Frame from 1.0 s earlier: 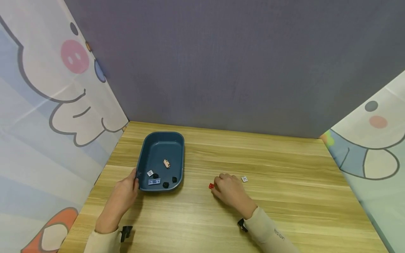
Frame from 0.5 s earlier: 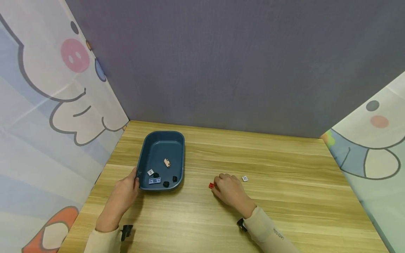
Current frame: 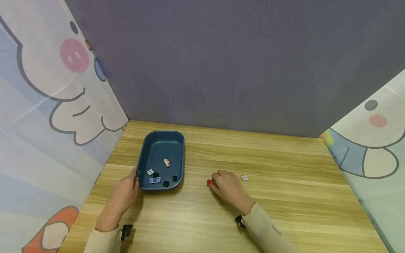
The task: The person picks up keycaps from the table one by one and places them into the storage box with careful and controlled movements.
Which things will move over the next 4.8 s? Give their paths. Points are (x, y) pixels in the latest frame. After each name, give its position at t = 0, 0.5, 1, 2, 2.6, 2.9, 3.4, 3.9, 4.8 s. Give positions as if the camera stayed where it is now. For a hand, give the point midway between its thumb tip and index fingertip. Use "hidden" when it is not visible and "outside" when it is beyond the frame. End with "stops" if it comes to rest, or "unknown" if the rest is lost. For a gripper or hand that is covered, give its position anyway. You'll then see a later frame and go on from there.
red keycap: (209, 182) (198, 161) (183, 153) (177, 164) (174, 167) stops
right hand: (211, 187) (200, 166) (184, 157) (175, 160) (193, 164) (213, 166) (239, 171) (248, 179) (248, 182)

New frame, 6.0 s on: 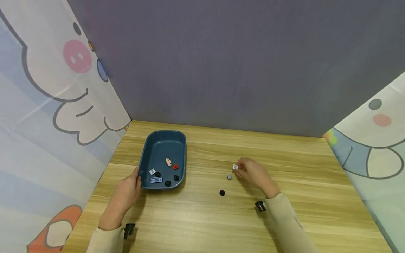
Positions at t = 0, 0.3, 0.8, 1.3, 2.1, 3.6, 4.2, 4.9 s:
white keycap: (235, 167) (219, 157) (190, 145) (174, 145) (179, 154) stops
right hand: (237, 172) (220, 161) (190, 149) (174, 148) (183, 154) (232, 182) (232, 181) (228, 181)

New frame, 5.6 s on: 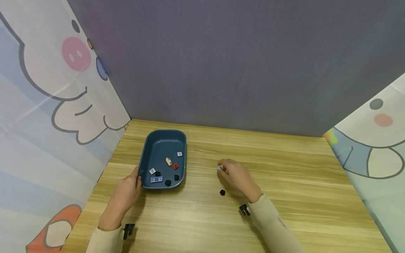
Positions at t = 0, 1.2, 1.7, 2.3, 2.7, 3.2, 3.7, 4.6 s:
gray keycap: (220, 168) (168, 160) (159, 168) stops
right hand: (218, 171) (165, 161) (168, 162) (187, 173) (200, 182) (217, 194) (222, 197) (223, 198)

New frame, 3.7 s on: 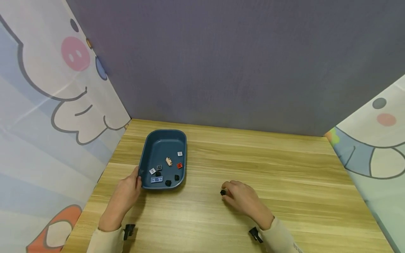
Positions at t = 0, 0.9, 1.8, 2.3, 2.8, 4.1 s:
black keycap: (223, 193) (223, 192) (221, 188) (207, 169) (184, 153) (152, 160)
right hand: (222, 198) (224, 199) (222, 194) (208, 174) (183, 158) (161, 157)

